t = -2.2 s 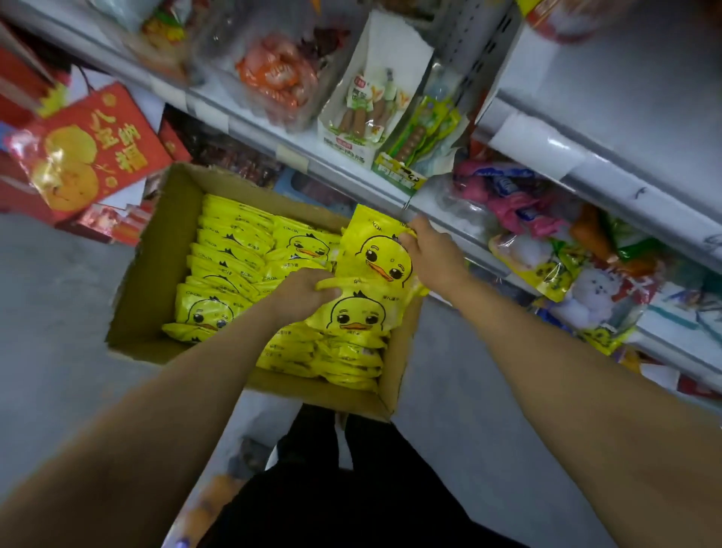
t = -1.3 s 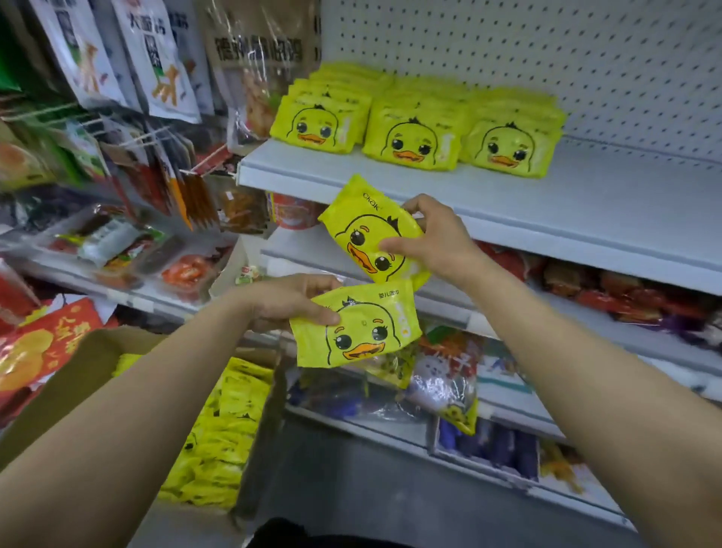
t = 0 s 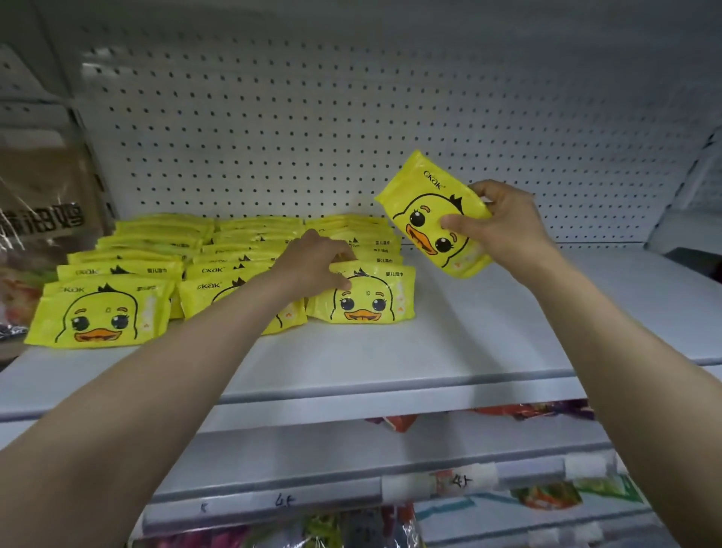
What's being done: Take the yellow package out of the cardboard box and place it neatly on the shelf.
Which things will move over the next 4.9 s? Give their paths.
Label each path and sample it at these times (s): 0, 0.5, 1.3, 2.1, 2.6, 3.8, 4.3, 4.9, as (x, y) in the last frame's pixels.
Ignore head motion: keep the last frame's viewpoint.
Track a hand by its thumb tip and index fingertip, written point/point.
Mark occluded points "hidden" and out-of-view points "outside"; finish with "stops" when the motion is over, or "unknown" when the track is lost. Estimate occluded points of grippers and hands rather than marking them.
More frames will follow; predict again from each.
yellow duck package: (362, 294) (320, 295) hidden hidden hidden hidden hidden hidden
yellow duck package: (437, 217) (376, 284) (367, 304) (360, 295) (365, 301) stops
left hand: (354, 288)/(356, 261) (319, 244)/(313, 229) (349, 329)/(341, 264) (299, 341)/(275, 270) outside outside outside outside
right hand: (439, 222)/(454, 203) (384, 287)/(381, 259) (367, 326)/(355, 265) (351, 312)/(349, 257) outside/(63, 456) outside outside outside

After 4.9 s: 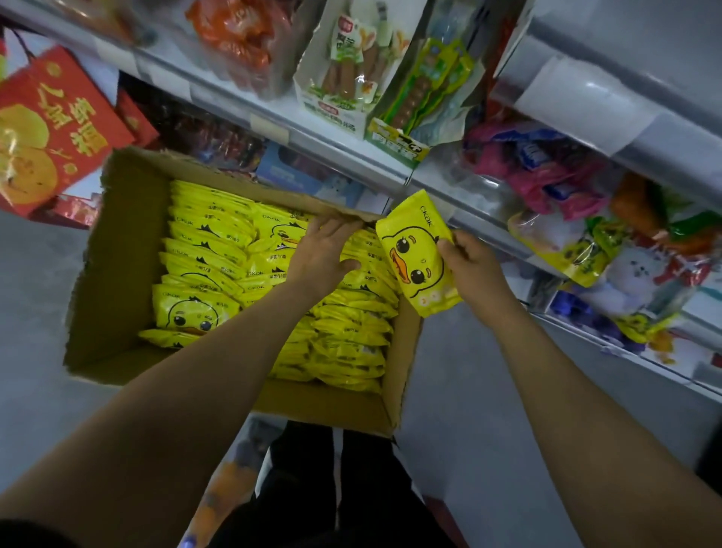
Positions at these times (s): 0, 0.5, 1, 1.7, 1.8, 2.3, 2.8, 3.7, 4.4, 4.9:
yellow duck package: hidden (370, 264) (358, 253) (445, 327) (567, 364) hidden hidden hidden hidden hidden
yellow duck package: (420, 253) (426, 261) (420, 269) (657, 315) outside hidden hidden hidden hidden hidden
left hand: (359, 266)/(357, 221) (361, 285)/(363, 234) (357, 280)/(349, 256) (445, 350)/(432, 312) (561, 388)/(549, 348) unknown
right hand: (439, 243)/(432, 248) (443, 244)/(436, 247) (438, 254)/(432, 259) (637, 335)/(667, 276) outside unknown

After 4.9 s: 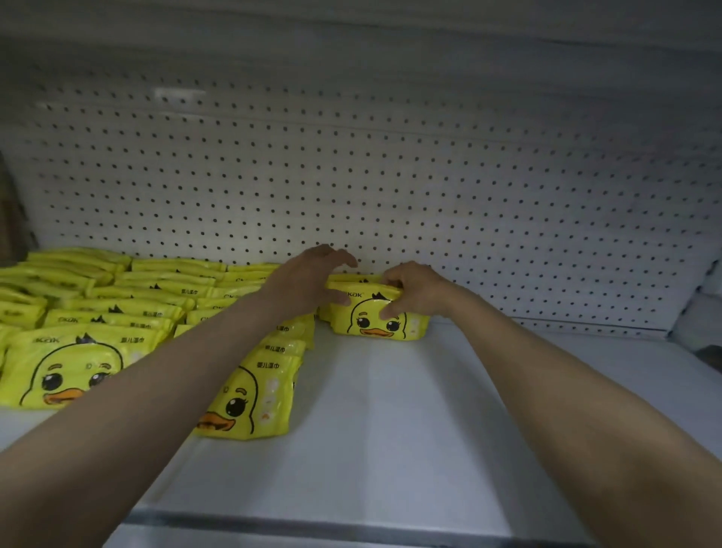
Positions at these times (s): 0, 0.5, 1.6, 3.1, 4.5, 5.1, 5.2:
yellow duck package: (378, 312) (365, 306) (380, 284) stops
left hand: (351, 300)/(355, 263) (340, 301)/(342, 272) (202, 374)/(185, 313) outside outside outside outside
right hand: (380, 321)/(379, 297) (369, 311)/(373, 278) (264, 371)/(280, 314) outside outside outside outside

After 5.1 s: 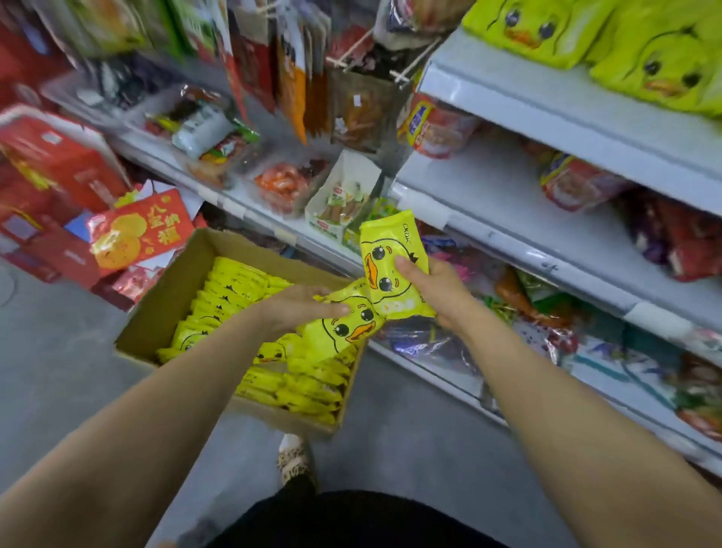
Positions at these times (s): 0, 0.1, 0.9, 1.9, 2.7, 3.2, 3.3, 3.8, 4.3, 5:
yellow duck package: (342, 322) (386, 334) outside outside outside outside outside hidden hidden hidden
yellow duck package: (396, 266) (448, 272) outside outside outside outside outside outside outside outside
left hand: (352, 304)/(339, 293) (395, 329)/(386, 311) outside outside outside outside outside outside outside outside
right hand: (393, 262)/(391, 263) (440, 276)/(439, 269) outside outside outside outside outside outside outside outside

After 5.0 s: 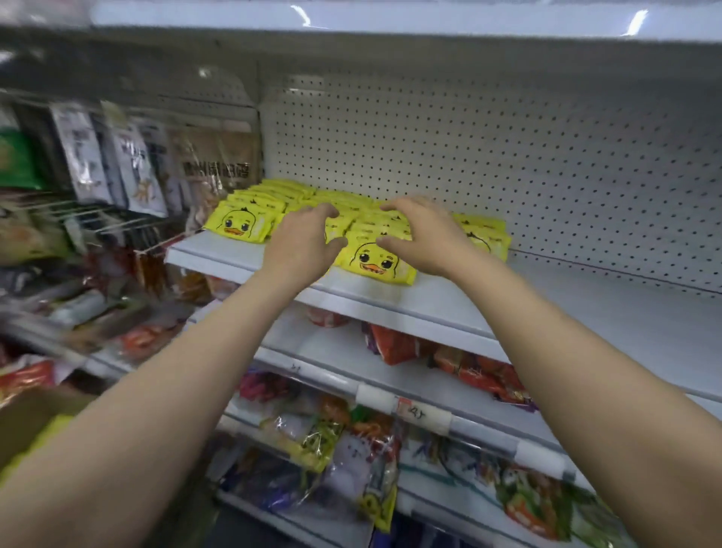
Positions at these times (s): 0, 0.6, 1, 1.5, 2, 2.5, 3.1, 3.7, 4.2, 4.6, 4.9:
yellow duck package: hidden hidden hidden hidden (36, 542) (38, 537) (33, 488) (42, 439) (184, 394) (359, 360) (430, 316)
yellow duck package: hidden hidden (74, 512) (74, 512) (74, 512) (65, 514) (115, 435) (121, 390) (248, 314) (451, 292) (532, 274)
left hand: (345, 241)/(335, 214) (59, 281)/(45, 254) outside (41, 456)/(46, 446) (31, 541)/(42, 532) (30, 545)/(29, 536) (37, 462)/(34, 473) (34, 430)/(67, 432) (171, 403)/(195, 387) (350, 371)/(355, 352) (427, 322)/(429, 306)
right hand: (378, 240)/(382, 208) (91, 280)/(95, 244) (24, 301)/(32, 275) (76, 442)/(95, 425) (74, 496)/(84, 485) (73, 500)/(81, 497) (125, 413)/(133, 417) (113, 389)/(120, 387) (249, 323)/(261, 314) (454, 306)/(465, 295) (536, 286)/(549, 276)

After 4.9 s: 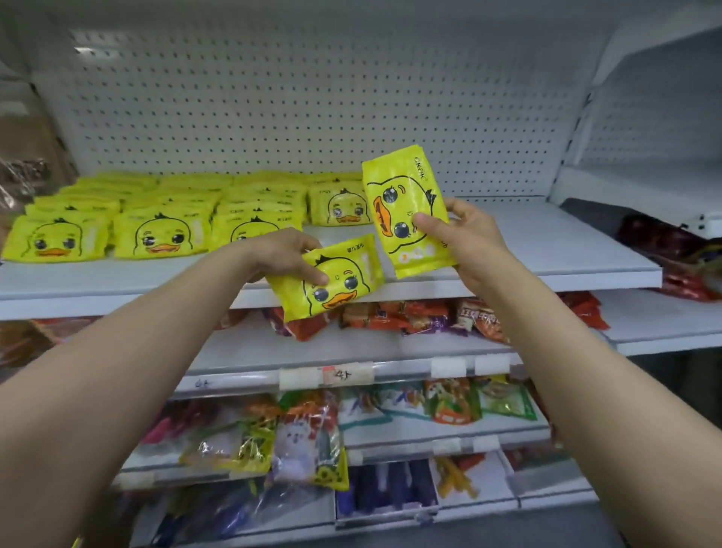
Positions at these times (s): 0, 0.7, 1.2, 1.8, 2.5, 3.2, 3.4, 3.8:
yellow duck package: (329, 278) (346, 216) (343, 210) (316, 210) hidden hidden hidden hidden
yellow duck package: (407, 211) (410, 159) (402, 154) (349, 216) (341, 220) (348, 218) stops
left hand: (328, 285)/(326, 270) (344, 216)/(348, 192) (339, 214)/(342, 187) (309, 206)/(293, 209) (307, 209)/(294, 206) (254, 219)/(236, 196) (178, 257)/(153, 222) outside
right hand: (413, 221)/(421, 210) (415, 165)/(420, 156) (408, 159)/(411, 150) (355, 214)/(347, 199) (347, 214)/(344, 192) (290, 196)/(289, 173) (229, 222)/(223, 188) outside

